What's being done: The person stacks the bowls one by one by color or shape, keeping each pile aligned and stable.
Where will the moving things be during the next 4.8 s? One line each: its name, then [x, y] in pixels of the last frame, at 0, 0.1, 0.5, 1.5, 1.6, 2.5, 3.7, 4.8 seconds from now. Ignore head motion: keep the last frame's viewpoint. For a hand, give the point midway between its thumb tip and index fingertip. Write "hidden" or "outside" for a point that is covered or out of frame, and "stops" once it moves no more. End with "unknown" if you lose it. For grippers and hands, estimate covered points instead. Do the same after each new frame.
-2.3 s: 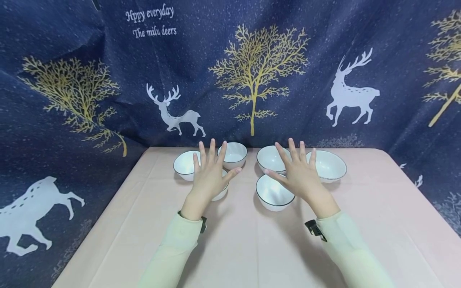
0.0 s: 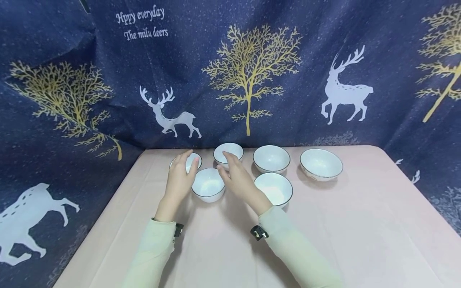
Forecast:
small white bowl with dark rim: [208, 186] [208, 186] [208, 186] [208, 185] [208, 185] [208, 184] [208, 185] [213, 195]
left hand: [193, 153] [192, 154] [191, 156] [190, 165] [190, 165] [188, 169] [190, 171] [197, 175]
right hand: [220, 158] [219, 160] [217, 165] [220, 176] [221, 177] [221, 179] [224, 180] [229, 187]

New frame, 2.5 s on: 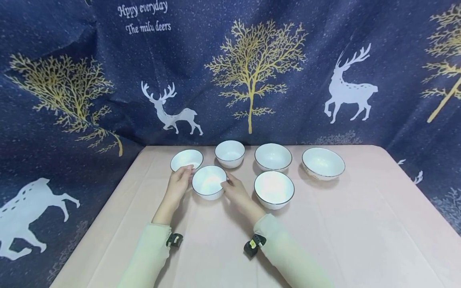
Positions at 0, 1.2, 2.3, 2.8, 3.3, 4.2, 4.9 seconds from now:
small white bowl with dark rim: [210, 182] [210, 183] [215, 193] [216, 197] stops
left hand: [190, 167] [191, 168] [199, 173] [202, 175] [203, 175] [198, 168] [204, 152]
right hand: [223, 177] [226, 178] [231, 186] [232, 189] [233, 190] stops

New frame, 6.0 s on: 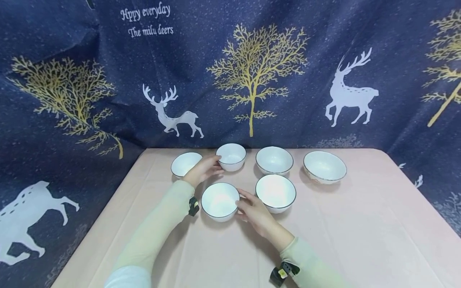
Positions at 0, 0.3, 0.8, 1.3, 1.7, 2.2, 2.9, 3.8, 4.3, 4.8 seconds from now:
small white bowl with dark rim: [231, 158] [231, 157] [231, 157] [232, 157] [232, 158] [231, 157] [227, 158] [217, 171] [216, 182] [217, 189]
left hand: [219, 157] [219, 159] [219, 160] [220, 160] [220, 161] [219, 159] [213, 159] [199, 171] [198, 180] [199, 186]

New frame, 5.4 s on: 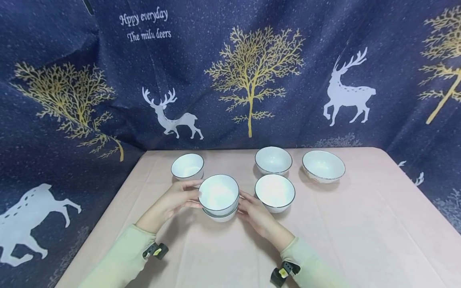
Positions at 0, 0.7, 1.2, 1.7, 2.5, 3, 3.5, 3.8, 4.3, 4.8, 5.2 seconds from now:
left hand: [201, 189] [203, 190] [203, 192] [201, 190] [180, 170] [166, 160] [169, 165] [175, 170] stops

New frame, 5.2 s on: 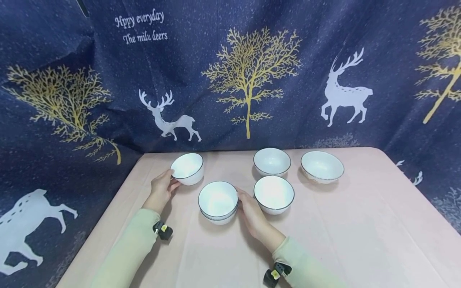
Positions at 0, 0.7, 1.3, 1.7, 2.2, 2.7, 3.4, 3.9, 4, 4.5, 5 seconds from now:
small white bowl with dark rim: [187, 169] [188, 165] [198, 166] [205, 171] [211, 179] [215, 188] [218, 193] stops
left hand: [171, 170] [172, 167] [181, 165] [188, 168] [193, 174] [197, 179] [201, 182] stops

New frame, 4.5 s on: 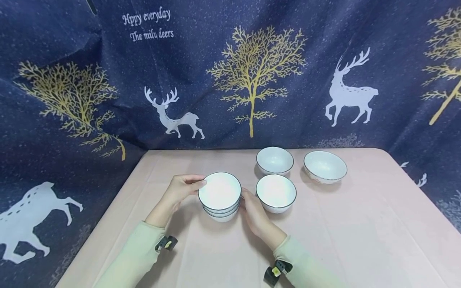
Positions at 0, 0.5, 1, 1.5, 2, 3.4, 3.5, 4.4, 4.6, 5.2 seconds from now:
left hand: [204, 180] [202, 181] [199, 185] stops

